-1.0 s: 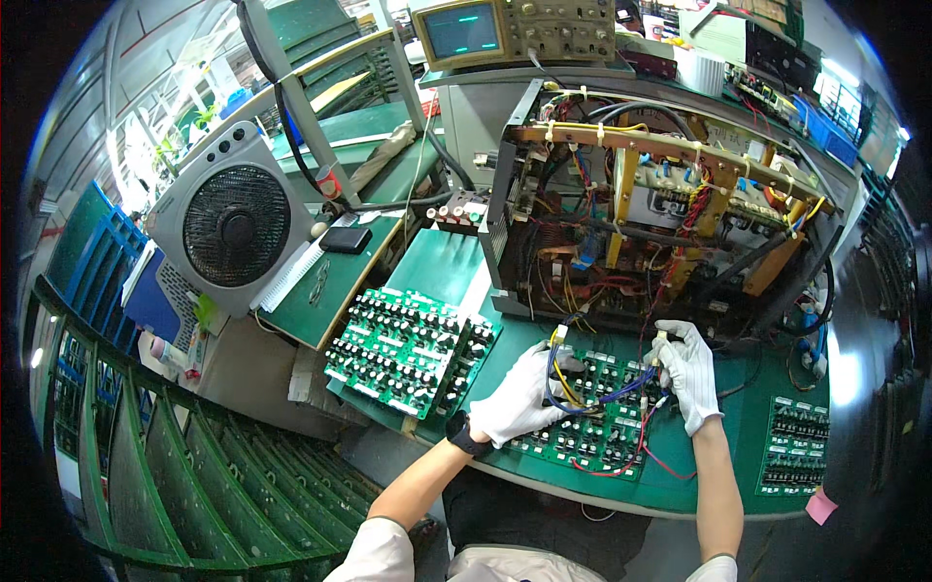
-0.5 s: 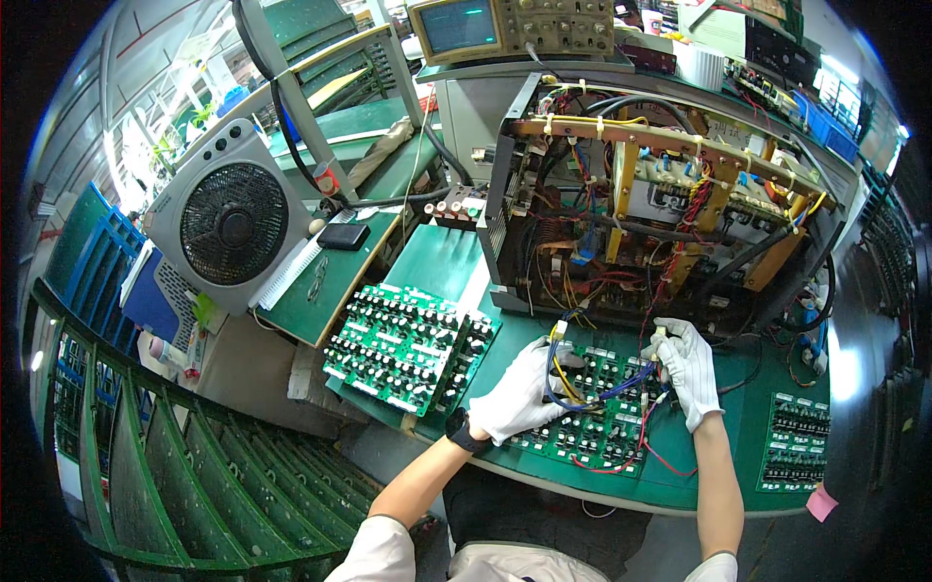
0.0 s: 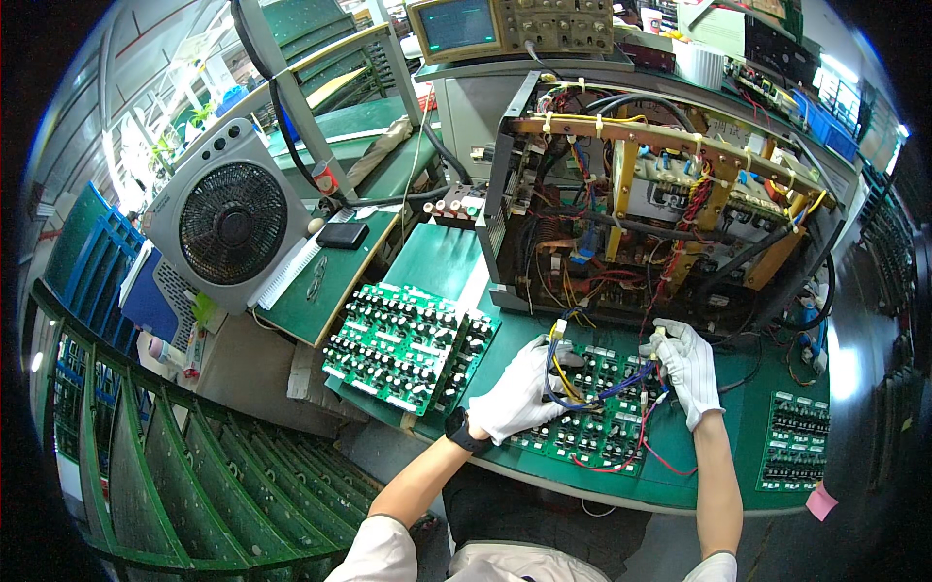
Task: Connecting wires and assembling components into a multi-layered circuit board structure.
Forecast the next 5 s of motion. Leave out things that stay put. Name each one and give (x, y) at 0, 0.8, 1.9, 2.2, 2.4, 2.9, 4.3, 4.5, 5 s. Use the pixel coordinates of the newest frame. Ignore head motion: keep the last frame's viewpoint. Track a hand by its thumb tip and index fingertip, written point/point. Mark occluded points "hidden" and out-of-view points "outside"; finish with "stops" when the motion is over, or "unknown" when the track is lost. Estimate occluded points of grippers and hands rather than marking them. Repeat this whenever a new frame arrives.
blue and yellow wire harness with connectors: (585, 403) (586, 387) (592, 396) (593, 400) (591, 400) (590, 398) (545, 372) stops
left hand: (574, 407)/(580, 364) (569, 395)/(573, 369) (589, 411)/(591, 354) (582, 406)/(590, 382) (579, 404)/(598, 391) (580, 399)/(597, 391) (525, 379)/(518, 369) (529, 382)/(514, 376) (533, 381)/(524, 369)
right hand: (657, 335)/(658, 326) (678, 330)/(688, 315) (596, 411)/(611, 401) (604, 408)/(611, 398) (607, 412)/(613, 398) (614, 407)/(615, 393) (554, 386)/(566, 378) (550, 385)/(563, 377) (564, 381)/(567, 373)

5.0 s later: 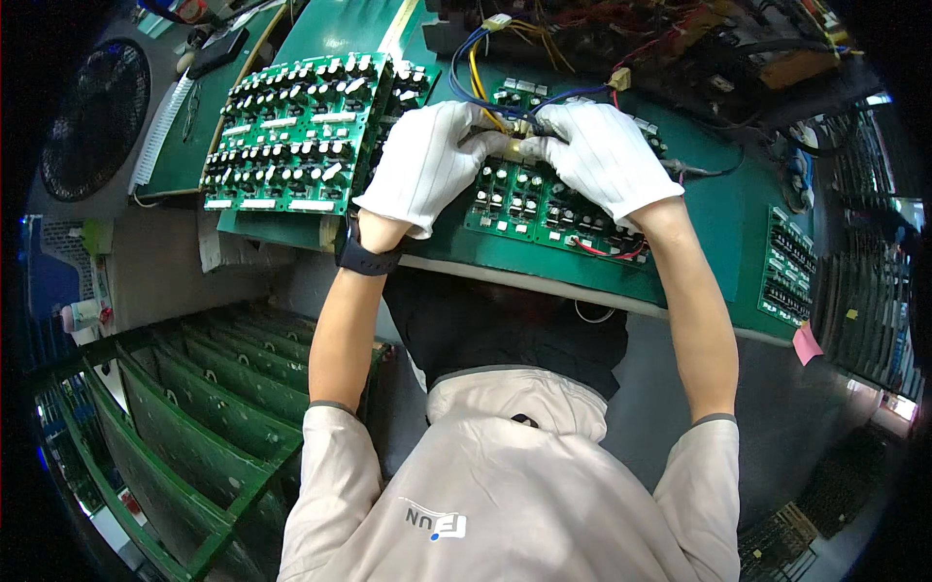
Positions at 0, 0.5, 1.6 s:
blue and yellow wire harness with connectors: (511, 127) (520, 126) (531, 127)
left hand: (500, 139)/(483, 125) (503, 143)/(494, 127) (506, 146)/(502, 131)

